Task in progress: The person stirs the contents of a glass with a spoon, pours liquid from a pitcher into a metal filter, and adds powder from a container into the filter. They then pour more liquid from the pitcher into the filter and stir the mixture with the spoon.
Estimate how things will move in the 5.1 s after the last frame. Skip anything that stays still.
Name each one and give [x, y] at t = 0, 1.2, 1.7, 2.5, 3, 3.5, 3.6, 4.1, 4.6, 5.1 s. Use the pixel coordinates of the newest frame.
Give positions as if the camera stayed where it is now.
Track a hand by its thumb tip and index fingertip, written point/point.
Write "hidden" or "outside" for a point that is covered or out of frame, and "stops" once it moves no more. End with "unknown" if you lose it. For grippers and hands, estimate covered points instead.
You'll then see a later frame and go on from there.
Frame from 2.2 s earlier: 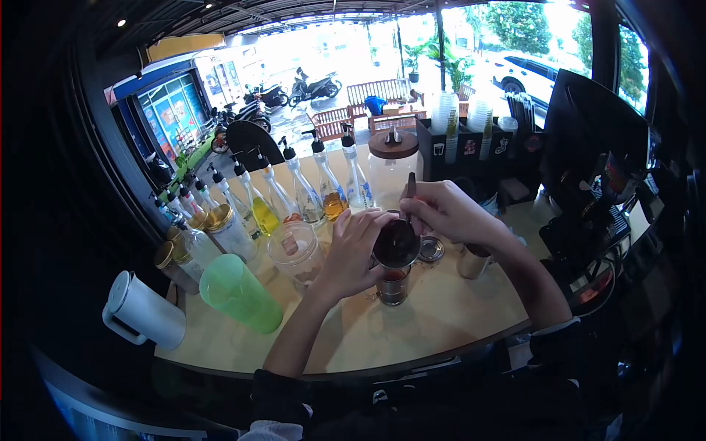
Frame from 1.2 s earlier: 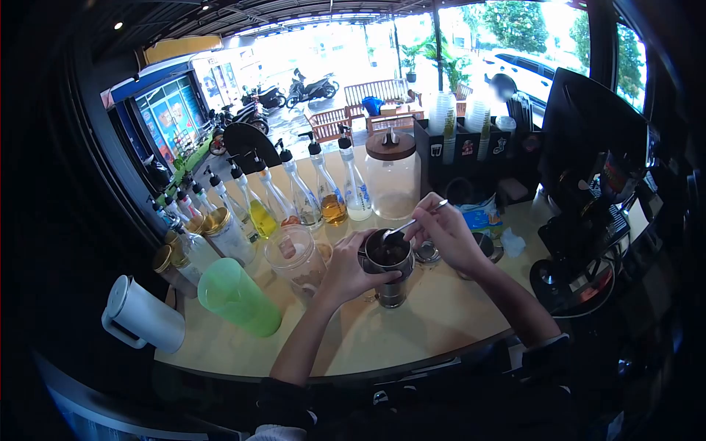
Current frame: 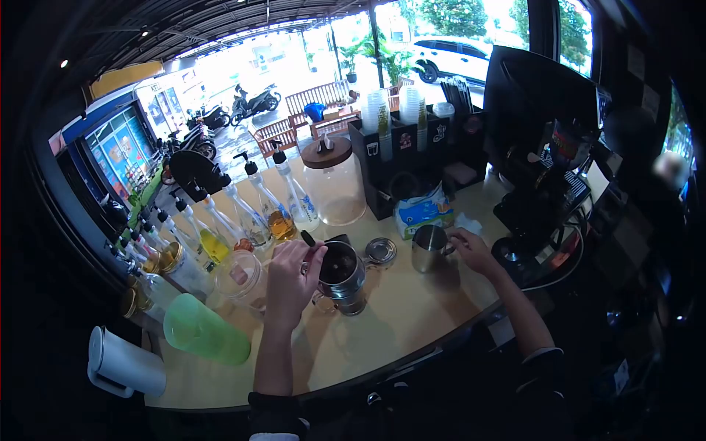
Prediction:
metal spoon: [317, 248] [293, 258] [296, 255] [297, 256] [294, 260] [283, 263] stops
small steel pitcher: [430, 249] [321, 230] [310, 233] [303, 239] [307, 236] [302, 237] [301, 237] [313, 227] [314, 230] [304, 234]
left hand: [324, 247]/[318, 247] [297, 253]/[292, 252] [299, 251]/[293, 251] [301, 252]/[295, 251] [298, 255]/[293, 255] [288, 256]/[282, 256] stops
right hand: [450, 237]/[448, 236] [351, 200]/[364, 194] [338, 206]/[350, 197] [331, 215]/[346, 202] [335, 211]/[345, 196] [330, 211]/[339, 197] [327, 208]/[341, 196] [336, 201]/[349, 190] [341, 203]/[355, 191] [333, 209]/[342, 194]

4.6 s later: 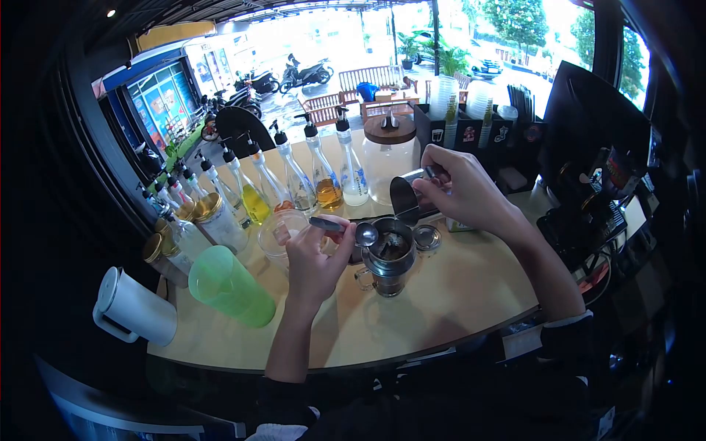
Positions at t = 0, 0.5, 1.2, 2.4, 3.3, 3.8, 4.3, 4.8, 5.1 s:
metal spoon: [344, 228] [344, 230] [344, 230] [349, 228] [357, 231] [386, 231] [413, 232] [417, 231] [416, 219]
small steel pitcher: [415, 196] [406, 197] [420, 201] [439, 198] [458, 259] [458, 260] [459, 262] stops
left hand: [352, 225]/[347, 226] [351, 225]/[345, 224] [352, 225]/[347, 227] [358, 226]/[353, 222] [371, 228]/[366, 223] [405, 236]/[405, 221] [404, 266]/[379, 220] [388, 262]/[383, 208] [386, 261]/[383, 207]
right hand: [417, 179]/[433, 171] [408, 184]/[419, 171] [423, 183]/[441, 176] [449, 178]/[465, 176] [483, 242]/[482, 250] [420, 247]/[409, 221] [422, 235]/[419, 229] [441, 214]/[430, 217] [436, 202]/[425, 206]

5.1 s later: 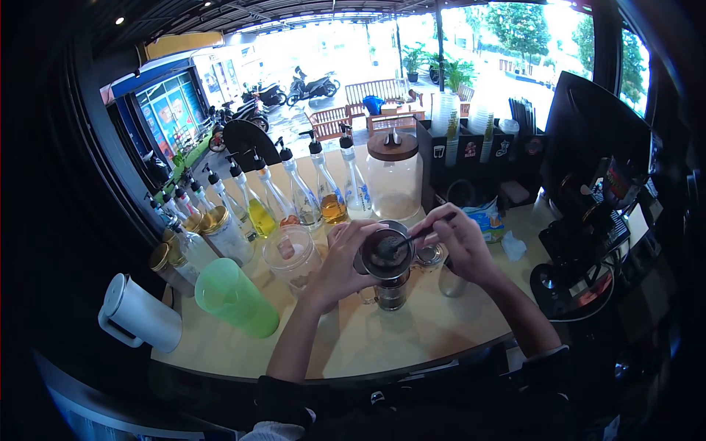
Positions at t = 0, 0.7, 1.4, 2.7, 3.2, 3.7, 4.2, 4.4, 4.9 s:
metal spoon: [415, 236] [415, 229] [411, 241] [402, 241] [394, 236] [409, 228] [409, 231] [407, 236] [413, 227]
right hand: [434, 220]/[424, 224] [433, 208]/[424, 211] [425, 222]/[419, 225] [414, 224]/[407, 230] [397, 225]/[397, 234] [418, 209]/[413, 218] [423, 211]/[414, 216] [421, 214]/[413, 222] [416, 206]/[412, 216]

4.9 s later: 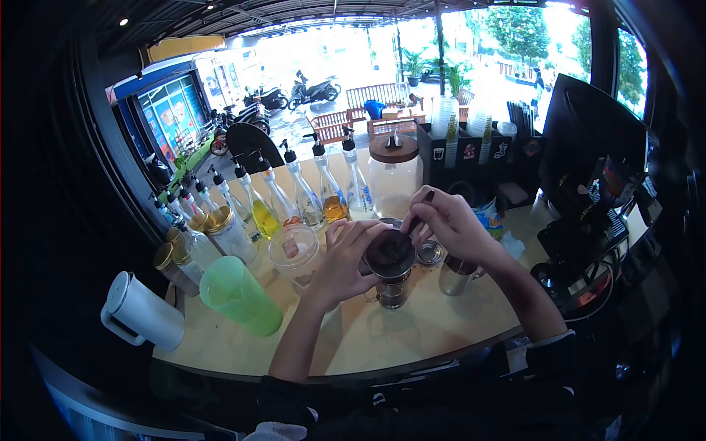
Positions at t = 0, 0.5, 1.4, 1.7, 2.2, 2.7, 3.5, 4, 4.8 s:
metal spoon: [414, 224] [405, 222] [466, 222] [449, 271] [430, 293] stops
small steel pitcher: [457, 275] [457, 275] [457, 275] [457, 275] [457, 275] [457, 275] [450, 222] [417, 206] [407, 206]
left hand: [384, 274]/[386, 224] [385, 273]/[388, 223] [393, 264]/[377, 215] [394, 261]/[368, 220] [396, 263]/[367, 227] [401, 268]/[370, 231] [398, 263]/[375, 225] stops
right hand: [416, 203]/[412, 213] [402, 208]/[404, 220] [514, 212]/[494, 222] [462, 281]/[460, 278] [438, 310]/[435, 304] [474, 273]/[475, 263] [474, 205]/[479, 214] [425, 188]/[443, 183] [410, 195]/[423, 184]

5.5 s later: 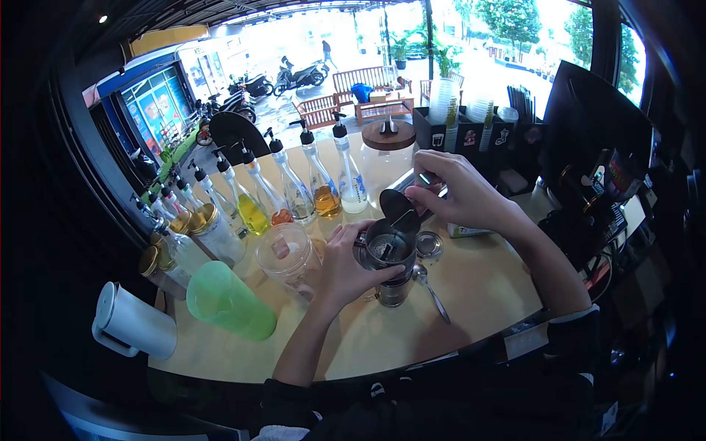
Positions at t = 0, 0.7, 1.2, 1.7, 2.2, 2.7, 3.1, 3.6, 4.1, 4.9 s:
small steel pitcher: [407, 206] [405, 213] [425, 205] [464, 224] [474, 253] stops
clear plastic powder container: [289, 259] [289, 259] [289, 259] [289, 259] [289, 259] [289, 259] [289, 259] [289, 259] [289, 259] [317, 277]
left hand: [399, 266]/[372, 222] [399, 264]/[374, 221] [395, 267]/[374, 222] [395, 267]/[370, 217] [395, 268]/[359, 224] [399, 271]/[365, 227] [401, 276]/[370, 227] [404, 278]/[361, 218] [310, 294]/[257, 283] [330, 308]/[292, 264]
right hand: [409, 188]/[431, 179] [408, 198]/[427, 187] [432, 189]/[453, 186] [481, 207]/[492, 212] [494, 236]/[497, 244] [497, 240]/[497, 249] [498, 242]/[495, 249] [499, 244]/[495, 241] [451, 245]/[455, 232] [313, 292]/[324, 285]

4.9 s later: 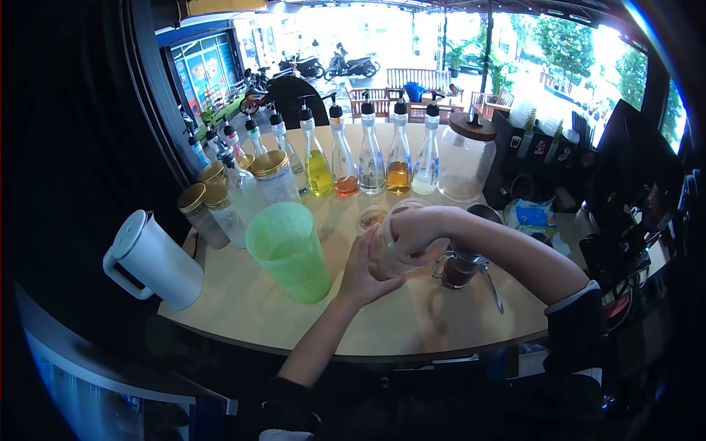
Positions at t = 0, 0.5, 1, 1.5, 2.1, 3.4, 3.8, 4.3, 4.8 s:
clear plastic powder container: [399, 240] [404, 245] [405, 246] [407, 247] [400, 242] [363, 233] [365, 233] stops
white plastic spoon: hidden hidden hidden hidden [419, 232] [512, 207] [512, 205] [516, 222] [515, 220]
right hand: [398, 253]/[406, 249] [428, 256]/[427, 252] [428, 254]/[421, 252] [427, 240]/[412, 241] [447, 226]/[437, 226] [531, 216]/[524, 210] [533, 214]/[526, 208] [536, 233]/[530, 225] [535, 232]/[530, 223]

